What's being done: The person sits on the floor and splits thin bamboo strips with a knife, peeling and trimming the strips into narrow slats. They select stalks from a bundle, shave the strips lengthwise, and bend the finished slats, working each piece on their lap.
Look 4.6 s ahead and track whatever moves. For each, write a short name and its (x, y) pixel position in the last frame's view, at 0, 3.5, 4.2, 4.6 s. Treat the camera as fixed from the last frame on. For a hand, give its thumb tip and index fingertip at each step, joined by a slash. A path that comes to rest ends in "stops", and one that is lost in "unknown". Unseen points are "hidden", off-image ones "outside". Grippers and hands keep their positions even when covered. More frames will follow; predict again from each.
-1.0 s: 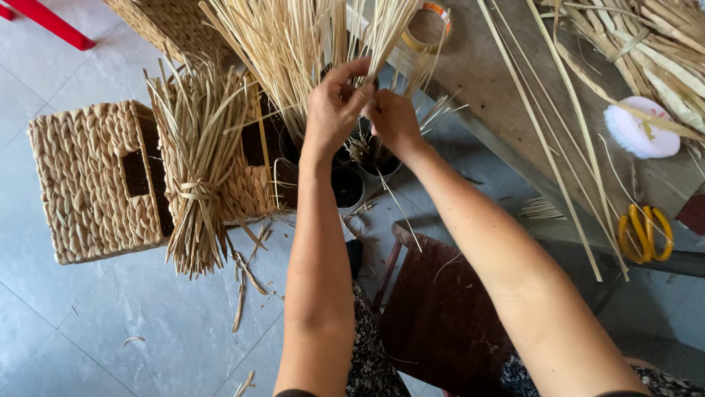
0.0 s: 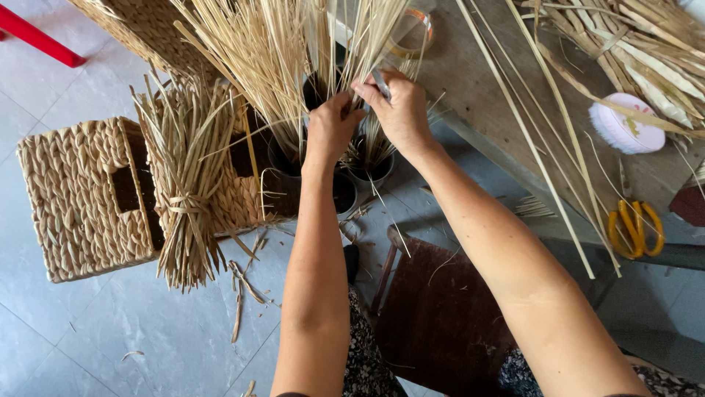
black-handled knife: (381, 84) (585, 101) (588, 132) (589, 144)
left hand: (363, 112)/(350, 106) (355, 92)/(351, 67) (354, 83)/(364, 65) (343, 81)/(351, 58)
right hand: (357, 86)/(361, 90) (560, 69)/(559, 67) (548, 163)/(552, 163) (563, 147)/(560, 146)

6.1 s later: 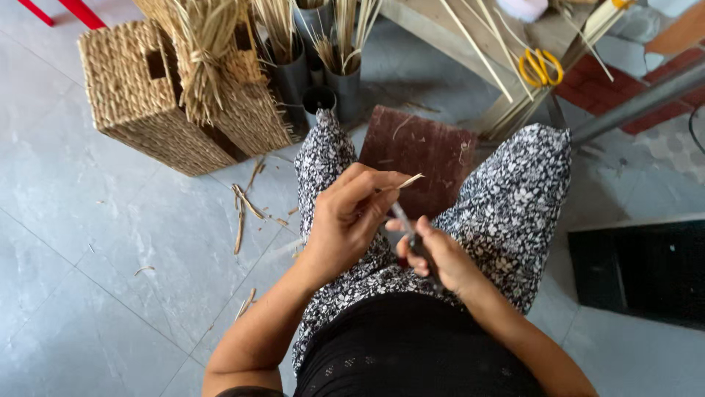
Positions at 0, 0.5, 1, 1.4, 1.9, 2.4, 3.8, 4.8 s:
black-handled knife: (414, 239) (446, 225) (430, 251) (425, 251) (424, 255) (423, 257) (426, 258) (428, 252)
thin bamboo strip: (314, 229) (356, 242) (379, 240) (397, 221) (405, 214) (405, 215) (410, 214) (410, 223)
left hand: (392, 194)/(404, 179) (386, 216)/(394, 200) (399, 225)/(406, 206) (399, 224)/(403, 202) (397, 222)/(403, 201) (396, 224)/(402, 203) (400, 221)/(406, 203) (406, 225)/(412, 211)
right hand: (423, 221)/(395, 228) (461, 223)/(415, 199) (445, 242)/(420, 200) (441, 243)/(421, 202) (440, 249)/(421, 205) (440, 250)/(420, 207) (442, 251)/(420, 211) (444, 245)/(430, 224)

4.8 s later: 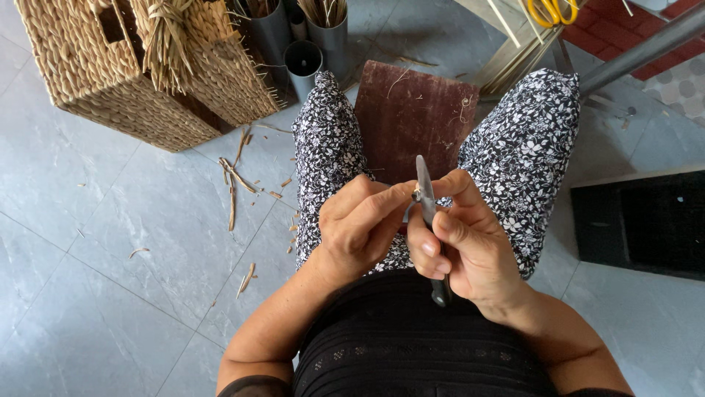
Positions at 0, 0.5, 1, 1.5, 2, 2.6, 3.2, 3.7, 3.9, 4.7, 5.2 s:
black-handled knife: (431, 226) (430, 220) (417, 212) (413, 202) (349, 293) (511, 83) (440, 161) (485, 126) (520, 104) (525, 90) (541, 100)
thin bamboo strip: (410, 194) (382, 216) (387, 189) (380, 187) (387, 176) (450, 165) (428, 150) (443, 164) (452, 150) (437, 148) (438, 161)
left hand: (405, 197)/(411, 181) (409, 199)/(415, 181) (396, 195)/(400, 185) (389, 192)/(393, 176) (366, 329)/(368, 312) (348, 288)/(337, 307) (407, 182)/(424, 190) (412, 197)/(421, 224) (404, 195)/(411, 223) (377, 189)/(395, 192) (381, 194)/(395, 209)
right hand: (448, 217)/(431, 195) (446, 209)/(434, 194) (424, 197)/(409, 180) (426, 201)/(412, 189) (387, 291)/(378, 285) (503, 110)/(511, 84) (428, 166)/(433, 137) (479, 141)/(487, 113) (510, 116)/(526, 85) (515, 112)/(531, 79) (528, 113)/(544, 82)

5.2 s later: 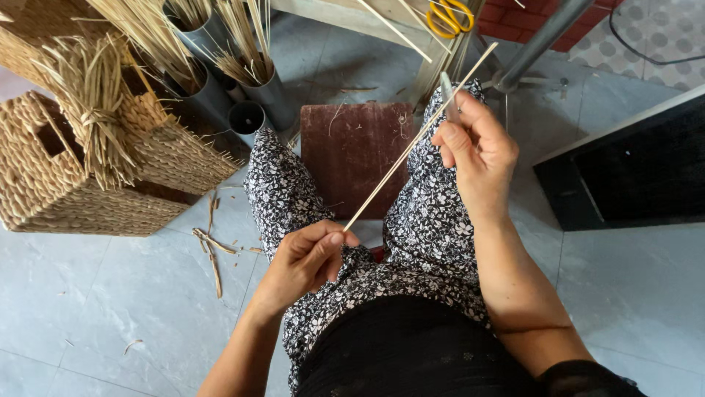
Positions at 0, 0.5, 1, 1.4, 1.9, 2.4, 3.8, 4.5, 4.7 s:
black-handled knife: (453, 110) (507, 112) (404, 191) (430, 173) (452, 136) (394, 155) (438, 72) (405, 112) (398, 131)
thin bamboo strip: (380, 187) (352, 188) (373, 179) (354, 162) (360, 153) (337, 127) (360, 61) (170, 149) (152, 226)
narrow bamboo slat: hidden hidden hidden (388, 164) (390, 138) (378, 122) (411, 56) (339, 96) (339, 96)
left hand: (337, 233)/(355, 243) (324, 235)/(341, 237) (341, 221)/(350, 219) (325, 217)/(332, 221) (325, 219)/(328, 221) (321, 182)/(323, 187) (357, 120)/(348, 97) (290, 257)/(292, 254) (236, 263)/(227, 261)
right hand: (445, 124)/(450, 94) (498, 99)/(498, 74) (377, 171)/(372, 180) (419, 129)/(415, 140) (441, 105)/(425, 110) (366, 142)/(358, 149) (423, 15)/(418, 20) (381, 50)/(364, 57) (382, 79)/(361, 73)

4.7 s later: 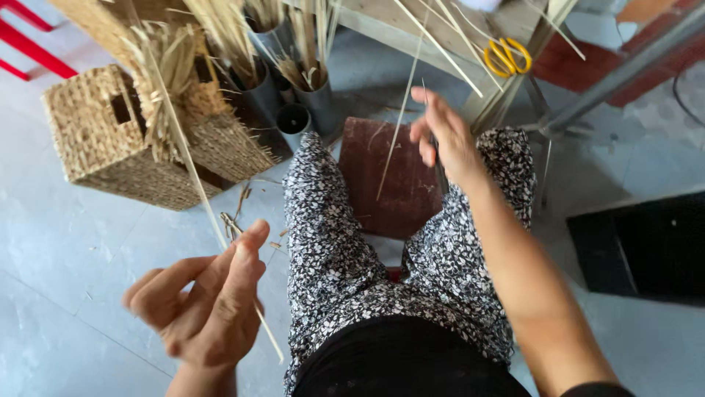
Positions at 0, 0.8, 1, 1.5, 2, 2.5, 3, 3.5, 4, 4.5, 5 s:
black-handled knife: (437, 157) (518, 209) (473, 231) (403, 264) (404, 266) (404, 272) stops
thin bamboo strip: (205, 201) (317, 233) (312, 242) (303, 260) (294, 262) (302, 263) (294, 256) (301, 258) (296, 257) stops
left hand: (269, 250)/(263, 246) (433, 254)/(454, 220) (378, 233)/(394, 201) (365, 238)/(374, 213) (355, 231)/(355, 221) (359, 236)/(363, 226) (356, 235)/(361, 235) (358, 235)/(366, 237) (360, 236)/(364, 237) (364, 238)/(367, 236) (366, 239)/(366, 237)
right hand: (432, 105)/(412, 96) (556, 196)/(516, 171) (497, 216)/(466, 175) (407, 253)/(378, 208) (403, 247)/(373, 211) (405, 248)/(375, 215) (408, 251)/(374, 227) (410, 251)/(377, 231) (407, 255)/(380, 232) (406, 253)/(381, 234) (413, 259)/(382, 235)

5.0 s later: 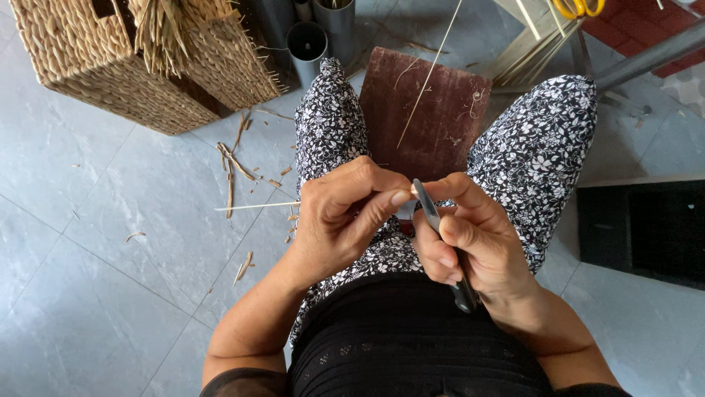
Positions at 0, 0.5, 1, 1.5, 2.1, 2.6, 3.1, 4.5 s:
black-handled knife: (441, 239) (440, 237) (448, 234) (441, 235) (448, 230) (440, 237) (418, 236) (452, 191)
thin bamboo strip: (319, 202) (320, 202) (317, 208) (313, 200) (361, 201) (425, 179) (478, 127) (511, 128)
left hand: (405, 194)/(405, 192) (412, 198)/(409, 194) (407, 202)/(400, 200) (413, 204)/(407, 200) (407, 203)/(402, 196) (411, 252)/(386, 225) (388, 265)/(379, 274) (408, 210)/(412, 226)
right hand: (456, 222)/(423, 191) (457, 218)/(432, 197) (460, 210)/(431, 190) (456, 209)/(436, 198) (459, 210)/(437, 196) (457, 253)/(439, 238) (405, 241)/(426, 203) (440, 195)/(446, 166)

